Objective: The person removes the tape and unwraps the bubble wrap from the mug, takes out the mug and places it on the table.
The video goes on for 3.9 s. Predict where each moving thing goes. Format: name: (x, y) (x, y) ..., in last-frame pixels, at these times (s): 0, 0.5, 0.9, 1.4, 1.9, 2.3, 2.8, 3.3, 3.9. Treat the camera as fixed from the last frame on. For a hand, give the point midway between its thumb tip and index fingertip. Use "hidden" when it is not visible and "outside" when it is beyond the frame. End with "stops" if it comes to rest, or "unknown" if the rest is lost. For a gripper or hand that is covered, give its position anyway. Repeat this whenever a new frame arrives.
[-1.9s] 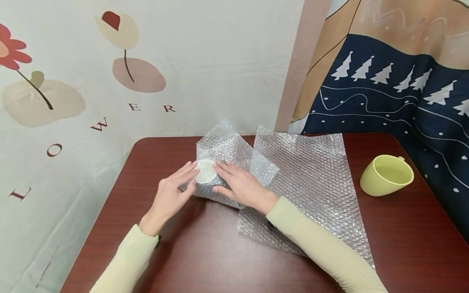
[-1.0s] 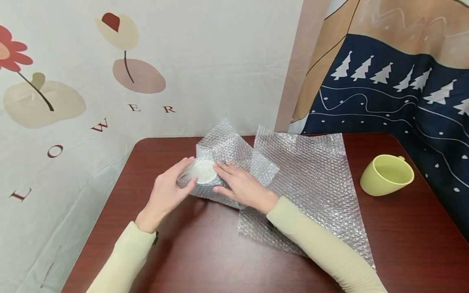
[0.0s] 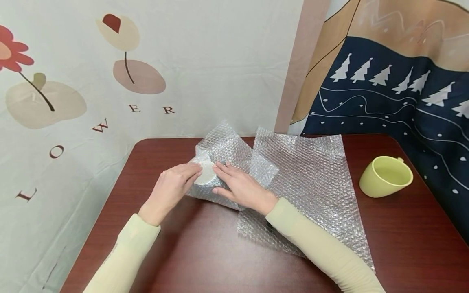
left hand: (193, 172) (171, 159) (157, 158) (142, 156) (161, 165) (156, 171) (147, 177) (147, 179) (170, 163)

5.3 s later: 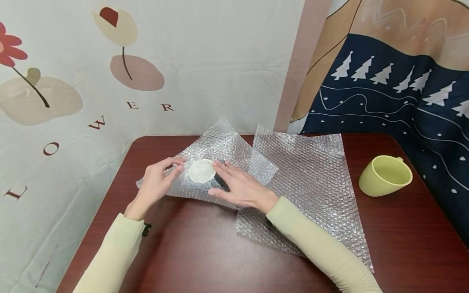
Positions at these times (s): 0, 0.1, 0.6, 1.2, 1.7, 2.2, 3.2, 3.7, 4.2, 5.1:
clear bubble wrap sheet: (215, 168) (215, 168) (214, 170) (210, 174) (207, 180) (204, 183) (201, 189) stops
left hand: (176, 166) (175, 167) (170, 176) (165, 197) (168, 216) (169, 226) (180, 228) (181, 229) (178, 199) (196, 170)

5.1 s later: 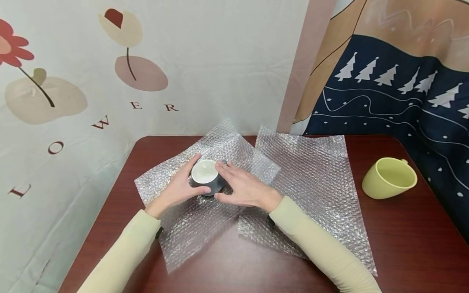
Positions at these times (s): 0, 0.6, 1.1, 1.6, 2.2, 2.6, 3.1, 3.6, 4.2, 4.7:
gray mug with white interior: (207, 177) (207, 178) (208, 178) (208, 177) (207, 178) (195, 174) (159, 189) (121, 206) (118, 214) (120, 215)
left hand: (198, 171) (201, 171) (201, 172) (201, 172) (201, 172) (187, 169) (151, 183) (111, 202) (107, 211) (105, 207)
right hand: (208, 180) (209, 179) (224, 171) (234, 192) (235, 197) unknown

